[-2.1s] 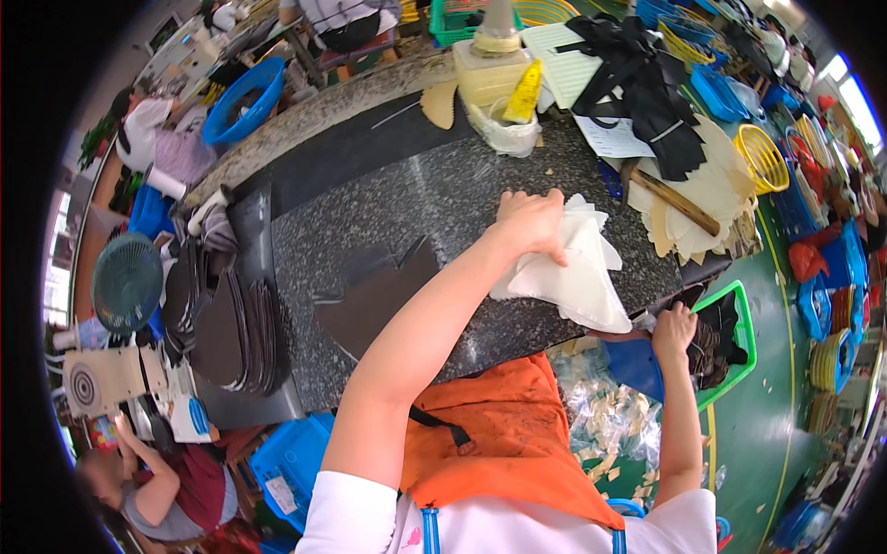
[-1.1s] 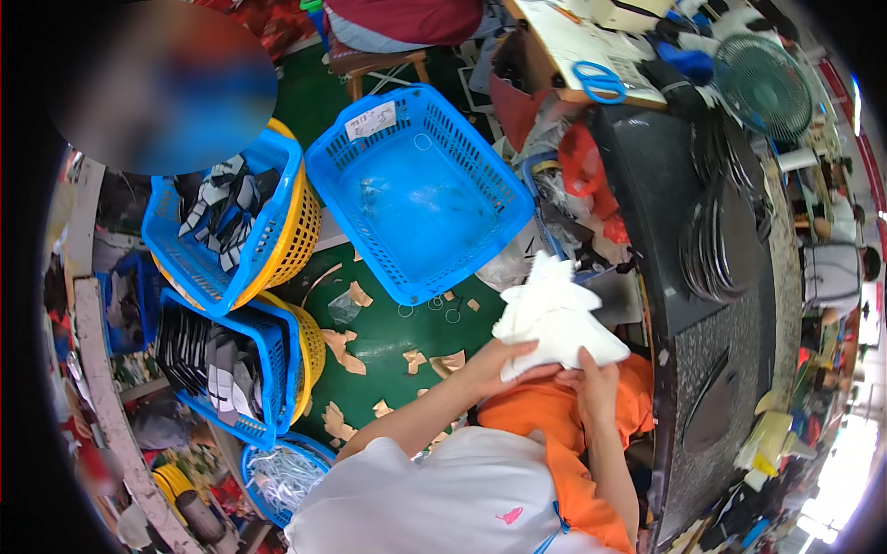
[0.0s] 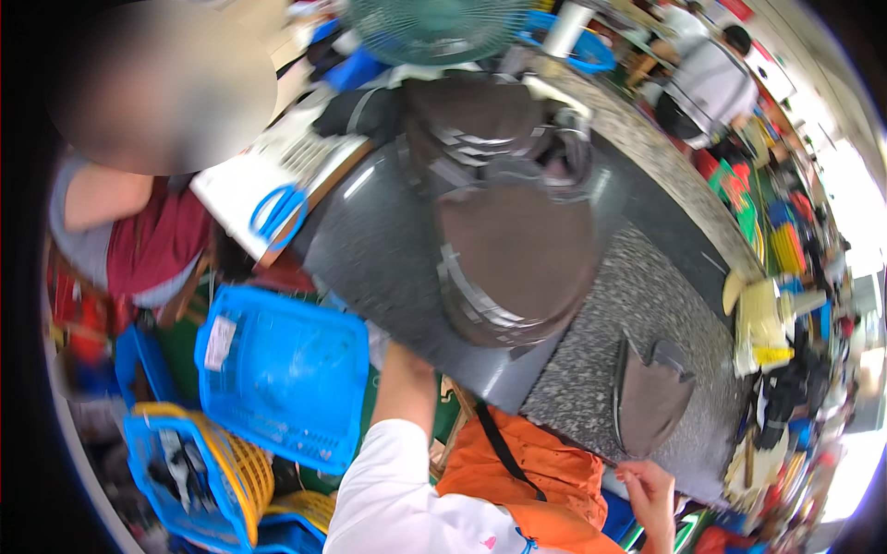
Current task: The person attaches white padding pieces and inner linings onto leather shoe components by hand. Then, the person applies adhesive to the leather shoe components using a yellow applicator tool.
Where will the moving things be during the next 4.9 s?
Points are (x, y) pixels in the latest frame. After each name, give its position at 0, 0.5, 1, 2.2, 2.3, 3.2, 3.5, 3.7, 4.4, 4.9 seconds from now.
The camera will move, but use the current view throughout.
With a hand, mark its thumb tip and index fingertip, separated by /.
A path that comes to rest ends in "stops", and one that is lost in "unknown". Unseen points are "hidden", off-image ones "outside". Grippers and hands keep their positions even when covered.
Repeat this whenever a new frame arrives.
small stack of brown leather pieces: (651, 395) (653, 393) (642, 395) (504, 255) (505, 280) hidden hidden hidden hidden hidden
thick stack of brown leather pieces: (516, 256) (516, 256) (516, 256) (516, 256) (526, 306) (640, 356) (644, 319) (684, 327) (600, 298) (720, 376)
thin metal rod: (718, 262) (718, 262) (718, 262) (718, 262) (718, 262) (718, 262) (718, 262) (718, 262) (721, 307) (763, 414)
left hand: (412, 250)/(419, 248) (422, 383)/(428, 388) (602, 407)/(582, 360) (484, 226)/(446, 205) (494, 254)/(447, 222) (589, 378)/(648, 287) (602, 340)/(604, 230) (649, 390)/(650, 275) (566, 313)/(551, 247) (730, 335)/(721, 317)
right hand: (629, 476)/(626, 470) (685, 381)/(700, 357) (666, 379)/(664, 361) (524, 218)/(520, 213) (530, 240)/(517, 230) (629, 386)/(671, 315) (651, 373)/(683, 322) (714, 364)/(673, 322) (713, 331)/(713, 325) (771, 350)/(765, 352)

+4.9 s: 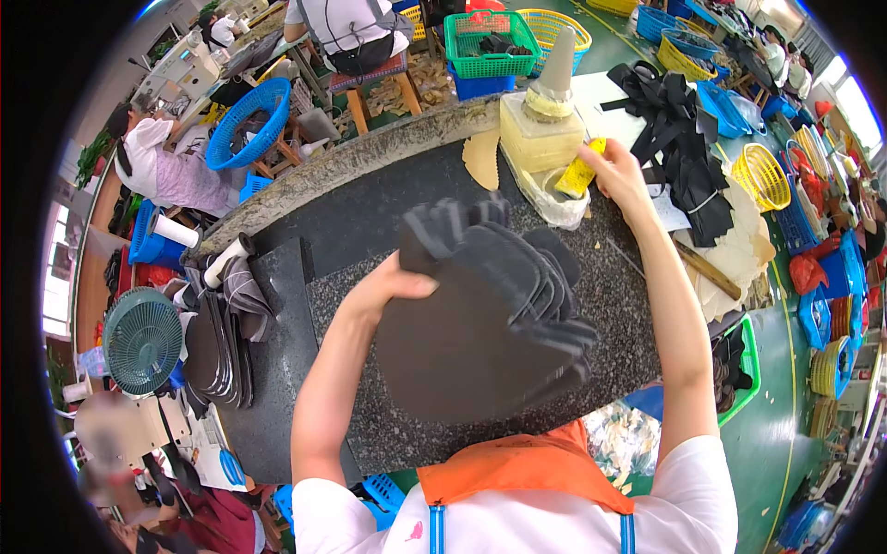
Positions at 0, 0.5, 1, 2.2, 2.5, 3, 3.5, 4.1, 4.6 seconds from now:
thick stack of brown leather pieces: (478, 319) (463, 286) stops
yellow glue applicator: (581, 169) (580, 189) (519, 258) (536, 266) (538, 216) (545, 244) (540, 220) (591, 200) (562, 283)
brown leather shoe upper: hidden hidden hidden hidden hidden (466, 288) (466, 288) (338, 234) (345, 221)
left hand: (428, 289)/(442, 249) (495, 363)/(495, 275) (478, 378)/(491, 320) (478, 377)/(497, 327) (469, 378)/(490, 324) (475, 368)/(486, 319) (473, 373)/(493, 329) (437, 324)/(432, 268) (478, 383)/(495, 330)
right hand: (581, 160)/(589, 160) (585, 188)/(586, 172) (539, 270)/(519, 249) (548, 282)/(531, 263) (538, 224)/(531, 214) (548, 241)/(541, 234) (546, 228)/(541, 221) (593, 195)/(591, 185) (564, 281)/(554, 269)

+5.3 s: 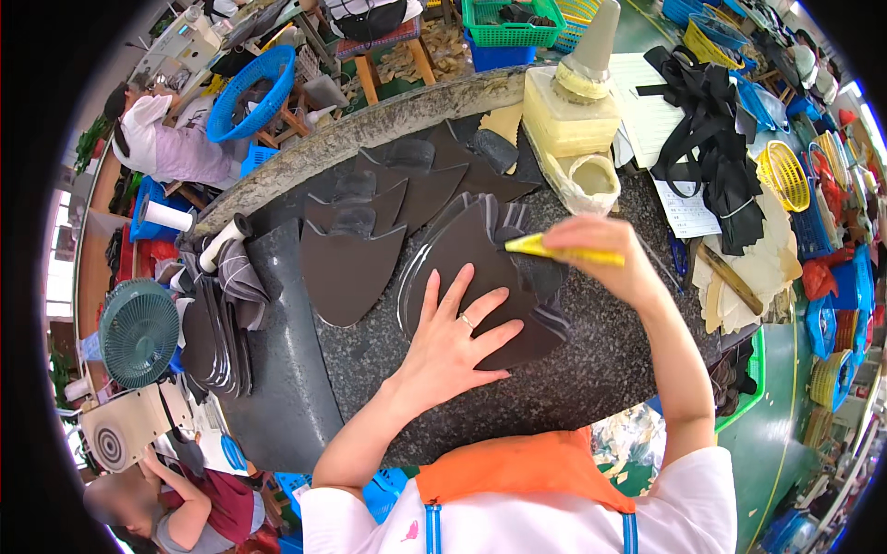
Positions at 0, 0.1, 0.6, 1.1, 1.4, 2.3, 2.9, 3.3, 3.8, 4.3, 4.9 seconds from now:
yellow glue applicator: (563, 249) (580, 283) (605, 172) (593, 255) (577, 303) (572, 234) (613, 178) (562, 254) (543, 210) (627, 179) (569, 286)
brown leather shoe upper: (481, 285) (481, 285) (485, 292) (349, 312) stops
brown leather shoe upper: hidden hidden hidden hidden hidden (478, 283) (413, 272) (251, 252) stops
brown leather shoe upper: hidden hidden hidden hidden hidden hidden hidden (473, 288) (473, 288) (343, 249) (259, 276)
left hand: (499, 376)/(522, 329) (499, 375)/(521, 329) (482, 374)/(502, 326) (488, 388)/(502, 332) (493, 376)/(511, 328) (496, 378)/(517, 327) (373, 327)/(386, 273) (494, 380)/(511, 328) (486, 375)/(505, 329) (308, 306)/(295, 279) (490, 381)/(513, 338)
right hand: (568, 255)/(558, 239) (580, 289)/(569, 273) (603, 175)/(606, 166) (594, 245)/(587, 239) (575, 303)/(562, 282) (568, 250)/(557, 236) (615, 183)/(614, 170) (565, 248)/(554, 237) (547, 215)/(538, 203) (628, 180)/(625, 167) (570, 290)/(560, 273)

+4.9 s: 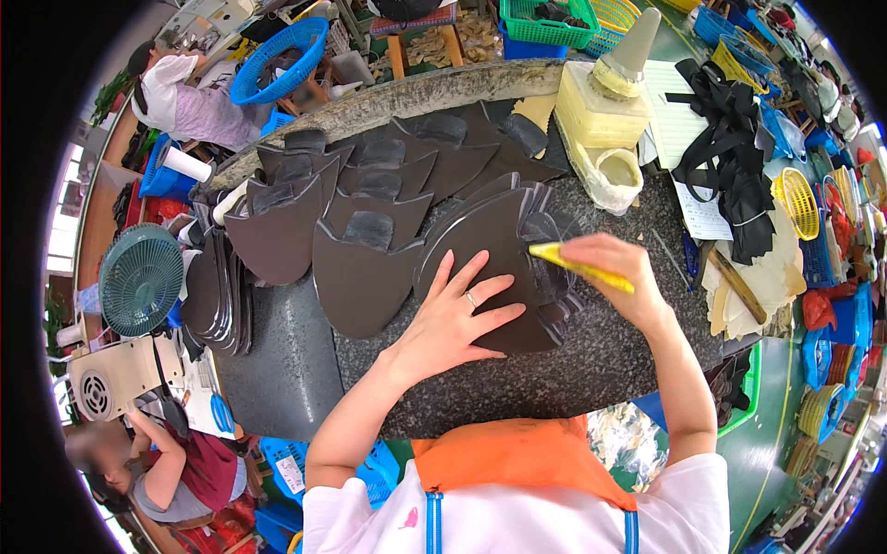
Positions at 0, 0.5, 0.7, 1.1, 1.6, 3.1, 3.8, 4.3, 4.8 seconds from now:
yellow glue applicator: (581, 267) (651, 183) (628, 174) (652, 180) (628, 213) (585, 268) (623, 172) (638, 212) (579, 292)
brown leather shoe upper: (495, 269) (505, 295) (392, 264) (256, 304) stops
brown leather shoe upper: hidden hidden hidden hidden hidden (483, 264) (441, 267) (301, 353) (301, 353)
left hand: (493, 357)/(521, 315) (493, 315)/(524, 279) (406, 308)/(393, 254) (419, 337)/(385, 277) (493, 344)/(514, 294) (492, 351)/(512, 306) (425, 343)/(441, 301) (455, 383)/(441, 323) (502, 346)/(506, 298)
right hand: (580, 272)/(572, 253) (653, 177)/(650, 173) (628, 168)/(629, 163) (648, 175)/(648, 168) (625, 212)/(615, 193) (580, 267)/(571, 254) (628, 173)/(622, 159) (635, 210)/(632, 190) (584, 287)/(578, 270)

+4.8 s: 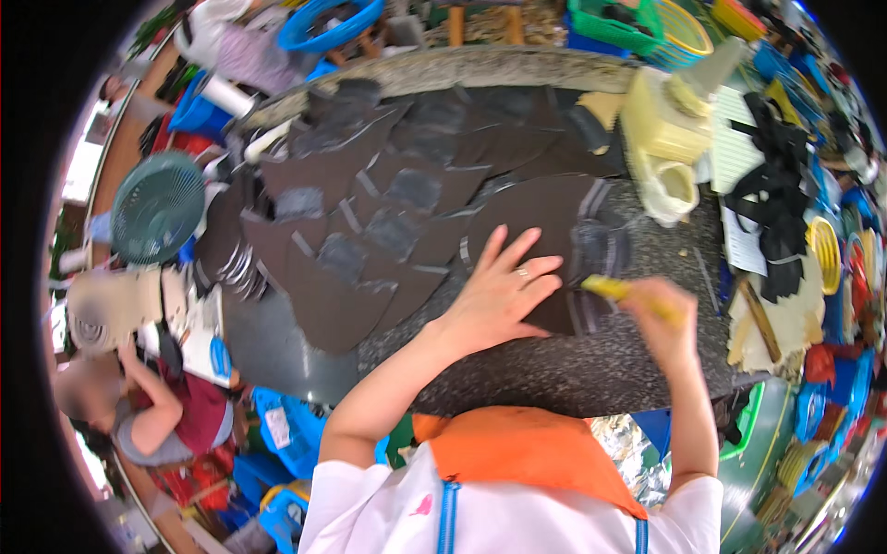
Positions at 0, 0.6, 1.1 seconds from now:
yellow glue applicator: (628, 296) (706, 190) (700, 192)
brown leather shoe upper: (539, 255) (254, 281) (266, 310)
left hand: (540, 334)/(557, 286) (312, 328)/(290, 297) (434, 290)/(427, 281)
right hand: (633, 293)/(631, 274) (705, 186)/(708, 180) (701, 190)/(703, 180)

